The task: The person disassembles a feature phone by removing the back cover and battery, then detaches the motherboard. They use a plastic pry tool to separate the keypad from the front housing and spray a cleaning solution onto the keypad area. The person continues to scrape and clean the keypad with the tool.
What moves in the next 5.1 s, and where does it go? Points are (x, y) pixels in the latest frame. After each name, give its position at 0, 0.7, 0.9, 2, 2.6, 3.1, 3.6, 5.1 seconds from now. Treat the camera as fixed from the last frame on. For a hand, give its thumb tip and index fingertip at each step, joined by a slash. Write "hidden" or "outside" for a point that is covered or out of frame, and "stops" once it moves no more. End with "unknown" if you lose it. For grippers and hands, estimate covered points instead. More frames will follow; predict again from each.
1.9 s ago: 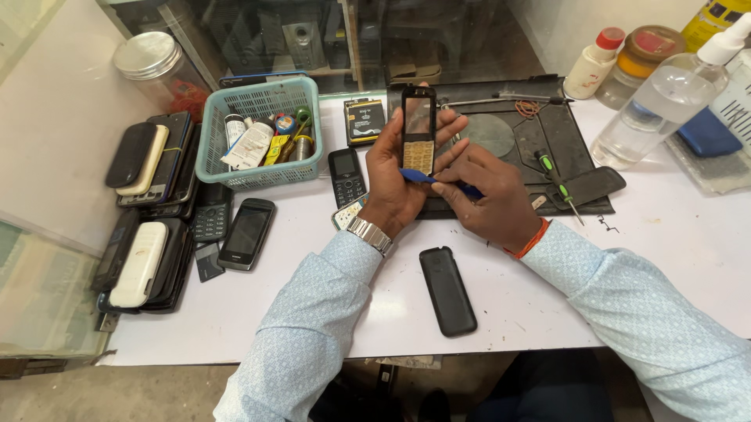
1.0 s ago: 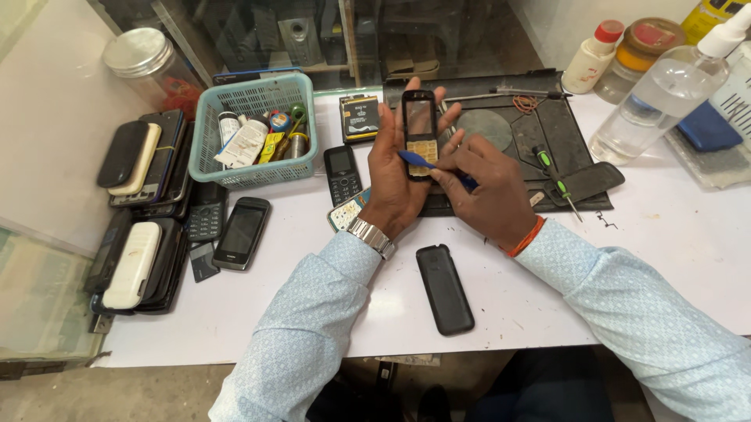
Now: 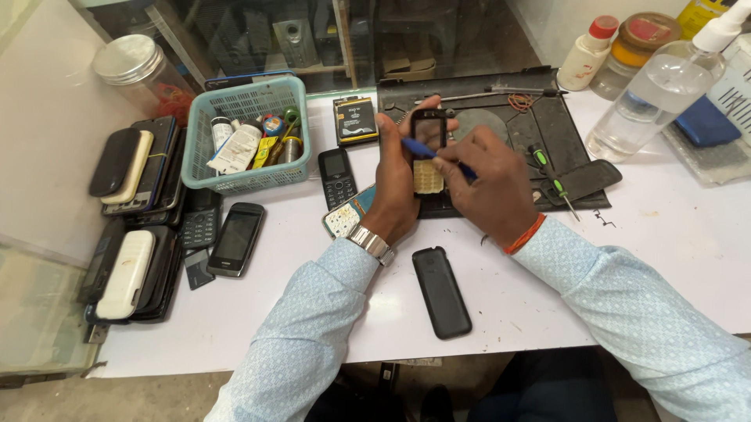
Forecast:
black phone front housing with keypad: (428, 154) (434, 163) (433, 160) (426, 157) (436, 155) (439, 155) (453, 164) (458, 165)
blue toothbrush: (460, 168) (468, 171) (481, 136) (465, 172) (487, 135) (504, 127) (510, 135) (511, 146)
left hand: (379, 117)/(438, 102) (397, 126)/(452, 125) (397, 122)/(452, 131) (389, 118)/(445, 124) (419, 120)/(453, 127) (423, 121)/(457, 129) (443, 133)/(473, 146) (454, 137)/(472, 148)
right hand: (438, 162)/(445, 154) (450, 147)/(454, 144) (455, 143)/(459, 138) (451, 149)/(461, 149) (470, 129)/(478, 128) (483, 118)/(488, 115) (472, 137)/(471, 130) (470, 140)/(472, 139)

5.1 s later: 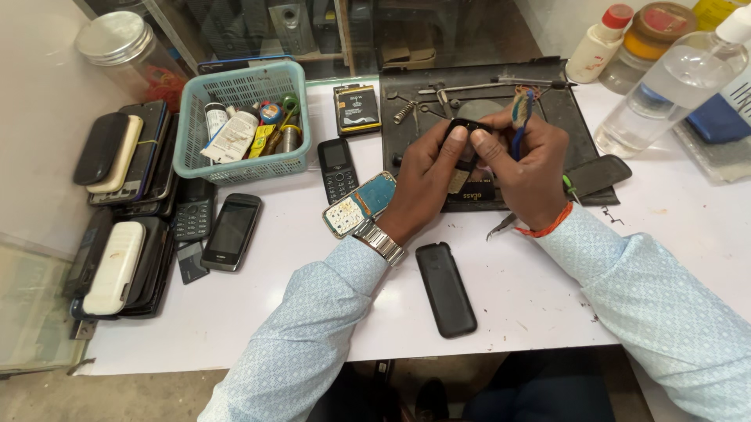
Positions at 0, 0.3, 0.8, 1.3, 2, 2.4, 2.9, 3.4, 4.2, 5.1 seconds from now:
black phone front housing with keypad: (462, 158) (457, 161) (469, 149) (445, 140) (441, 141) (440, 141) (437, 140) (448, 146) (445, 151) (442, 158)
blue toothbrush: (518, 140) (515, 146) (529, 120) (521, 133) (525, 134) (530, 136) (519, 143) (509, 152) (512, 142) (502, 168)
left hand: (460, 129)/(476, 140) (463, 129)/(477, 144) (451, 119)/(489, 130) (425, 110)/(468, 121) (422, 110)/(457, 126) (422, 114)/(455, 125) (417, 111)/(458, 123) (424, 115)/(465, 128) (431, 119)/(466, 135) (435, 133)/(464, 139)
right hand: (476, 132)/(477, 131) (473, 137)/(474, 133) (493, 112)/(489, 117) (485, 117)/(491, 118) (475, 125)/(486, 124) (472, 133)/(487, 132) (474, 130)/(483, 132) (464, 137)/(483, 135) (460, 132)/(485, 134) (455, 159)/(469, 151)

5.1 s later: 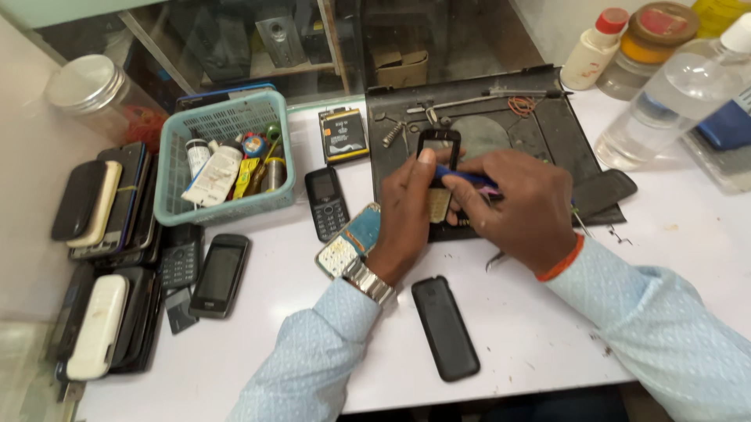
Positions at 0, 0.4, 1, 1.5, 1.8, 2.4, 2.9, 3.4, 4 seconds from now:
black phone front housing with keypad: (437, 177) (434, 198) (437, 205) (428, 192) (434, 180) (427, 163) (422, 163) stops
blue toothbrush: (499, 188) (498, 199) (499, 213) (493, 185) (499, 157) (489, 169) (484, 146) (484, 152) (480, 168)
left hand: (427, 154)/(458, 156) (424, 180)/(457, 179) (430, 187)/(464, 189) (405, 171)/(452, 176) (387, 158)/(455, 164) (376, 142)/(449, 150) (373, 142)/(442, 152) (370, 142)/(435, 151) (377, 142)/(440, 150)
right hand: (449, 181)/(463, 172) (458, 210)/(483, 177) (473, 240)/(507, 195) (468, 186)/(474, 181) (469, 165)/(479, 158) (466, 155)/(477, 152) (454, 153)/(466, 148) (452, 157)/(468, 157) (456, 158)/(469, 156)

